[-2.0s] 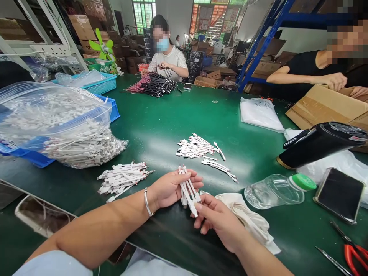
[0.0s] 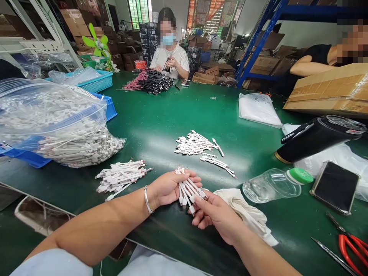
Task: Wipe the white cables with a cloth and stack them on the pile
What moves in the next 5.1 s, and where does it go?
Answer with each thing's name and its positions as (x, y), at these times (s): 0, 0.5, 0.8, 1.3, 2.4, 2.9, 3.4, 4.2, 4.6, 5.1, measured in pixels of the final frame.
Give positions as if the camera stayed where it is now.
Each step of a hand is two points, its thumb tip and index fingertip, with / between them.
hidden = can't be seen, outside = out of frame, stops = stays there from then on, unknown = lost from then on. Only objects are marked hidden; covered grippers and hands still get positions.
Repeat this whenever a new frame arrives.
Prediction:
bunch of white cables: (189, 190) (189, 198) (196, 207) (191, 191) (190, 190) (190, 191) (190, 191) (190, 191) (193, 190) (193, 188)
left hand: (190, 175)/(194, 175) (196, 182)/(201, 182) (204, 189)/(213, 192) (192, 175)/(199, 174) (190, 174)/(197, 176) (191, 174)/(197, 176) (192, 174)/(197, 176) (192, 174)/(198, 176) (191, 172)/(199, 174) (188, 170)/(198, 174)
right hand: (194, 195)/(191, 200) (196, 189)/(194, 186) (202, 185)/(197, 192) (196, 199)/(197, 205) (203, 188)/(204, 192) (203, 188)/(205, 196) (203, 189)/(204, 200) (203, 189)/(202, 199) (192, 202)/(191, 207) (192, 201)/(192, 205)

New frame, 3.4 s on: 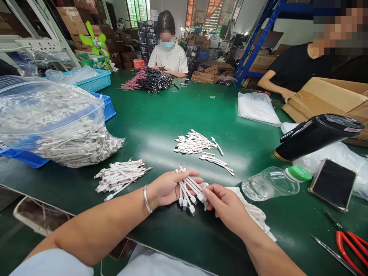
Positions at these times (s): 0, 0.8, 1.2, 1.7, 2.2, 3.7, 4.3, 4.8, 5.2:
bunch of white cables: (190, 189) (190, 189) (192, 189) (193, 187) (193, 185) (198, 189) (199, 185) (198, 188) (195, 193)
left hand: (192, 173)/(197, 175) (191, 173)/(198, 175) (190, 171)/(198, 173) (188, 169)/(198, 172) (184, 160)/(198, 170) (201, 195)/(208, 185) (192, 186)/(201, 175) (193, 182)/(201, 175) (198, 182)/(204, 181)
right hand: (202, 188)/(203, 199) (203, 188)/(202, 198) (192, 200)/(190, 206) (192, 200)/(192, 204) (194, 196)/(193, 199) (193, 201)/(193, 213) (196, 192)/(193, 200) (191, 199)/(193, 212) (189, 208)/(191, 221)

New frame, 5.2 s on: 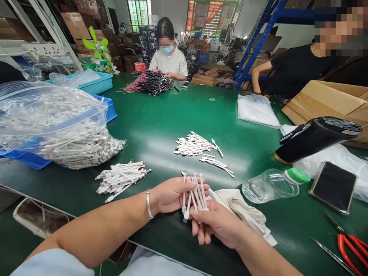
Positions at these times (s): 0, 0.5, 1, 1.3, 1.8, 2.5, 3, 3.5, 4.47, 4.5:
bunch of white cables: (195, 195) (189, 190) (200, 204) (198, 196) (195, 202) (194, 200) (200, 199) (218, 184) (195, 202) (195, 202)
short white cable: hidden hidden hidden hidden hidden hidden (185, 179) (190, 192) hidden hidden
left hand: (198, 184)/(204, 183) (197, 176)/(201, 183) outside/(217, 187) (189, 173)/(189, 155) (198, 176)/(192, 172) (197, 175)/(191, 173) (186, 160)/(182, 164) (187, 172)/(184, 178) (200, 178)/(192, 188) (201, 180)/(192, 188)
right hand: (189, 210)/(192, 223) (210, 193)/(201, 218) (195, 218)/(185, 212) (193, 213)/(185, 206) (189, 216)/(182, 210) (189, 213)/(183, 208) (194, 212)/(195, 221) (210, 195)/(202, 194) (191, 214)/(182, 212) (190, 215)/(182, 212)

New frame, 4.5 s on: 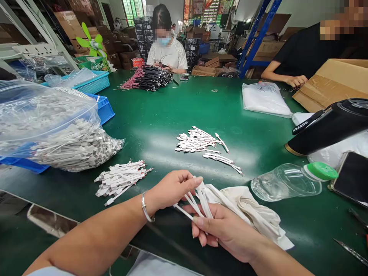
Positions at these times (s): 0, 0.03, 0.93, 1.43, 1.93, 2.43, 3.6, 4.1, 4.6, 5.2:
bunch of white cables: (198, 203) (198, 204) (203, 213) (190, 209) (143, 197) (123, 182) stops
short white cable: hidden hidden hidden (188, 196) (188, 196) (198, 197) (226, 219) (222, 218) hidden hidden
crumpled off-white cloth: (259, 215) (259, 215) (259, 215) (259, 215) (259, 215) (241, 205) (252, 212) (324, 254) outside outside
square white cloth: (231, 196) (231, 196) (231, 196) (231, 196) (231, 196) (225, 203) (228, 232) stops
left hand: (202, 178)/(195, 188) (204, 179)/(195, 188) (206, 233)/(210, 202) (172, 236)/(184, 212) (131, 206)/(133, 210) (184, 188)/(184, 191) (211, 241)/(210, 231) unknown
right hand: (194, 219)/(185, 214) (193, 219)/(184, 215) (190, 233)/(197, 245) (186, 232)/(195, 247) (189, 268)/(184, 264) (235, 212)/(231, 202) (248, 215)/(243, 206) (344, 244)/(322, 232) (319, 266)/(293, 253) outside

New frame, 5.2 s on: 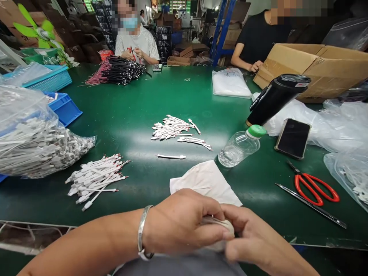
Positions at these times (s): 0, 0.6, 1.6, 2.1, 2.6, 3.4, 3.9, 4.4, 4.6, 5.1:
short white cable: hidden hidden (191, 189) (195, 189) (197, 192) (192, 195) (197, 194) stops
crumpled off-white cloth: (219, 230) (216, 234) (298, 153) (318, 144) (220, 183) (204, 188) (208, 189) (211, 187) (217, 178) (206, 190)
clear bottle with green cap: (240, 146) (240, 146) (261, 151) (267, 150) (252, 152) stops
left hand: (227, 234)/(226, 236) (218, 224)/(210, 221) (179, 187)/(180, 190) (181, 190)/(181, 193) stops
right hand: (233, 254)/(206, 220) (219, 243)/(227, 256) (292, 138)/(294, 145) (285, 141)/(305, 143) (226, 189)/(213, 196) (213, 194)/(206, 201) (215, 192)/(206, 199) (222, 190)/(212, 195) (223, 183)/(212, 183) (213, 195)/(203, 199)

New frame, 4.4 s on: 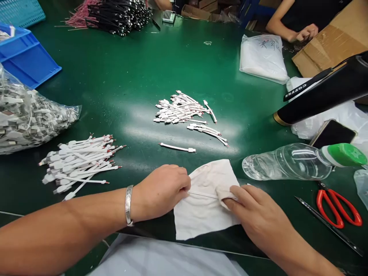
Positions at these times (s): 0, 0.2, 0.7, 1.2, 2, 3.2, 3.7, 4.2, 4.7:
short white cable: (203, 195) (204, 195) (203, 196) (206, 195) (205, 200) (205, 201) (205, 200) (206, 201) (210, 198)
crumpled off-white cloth: (227, 196) (237, 187) (219, 200) (228, 201) (239, 202) (228, 206) (225, 206) (232, 210) outside
right hand: (239, 200)/(223, 201) (242, 193)/(227, 189) (226, 205)/(211, 205) (241, 206)/(220, 199) (250, 208)/(231, 201) (236, 213)/(219, 210) (235, 219)/(221, 217) (242, 217)/(227, 216) outside

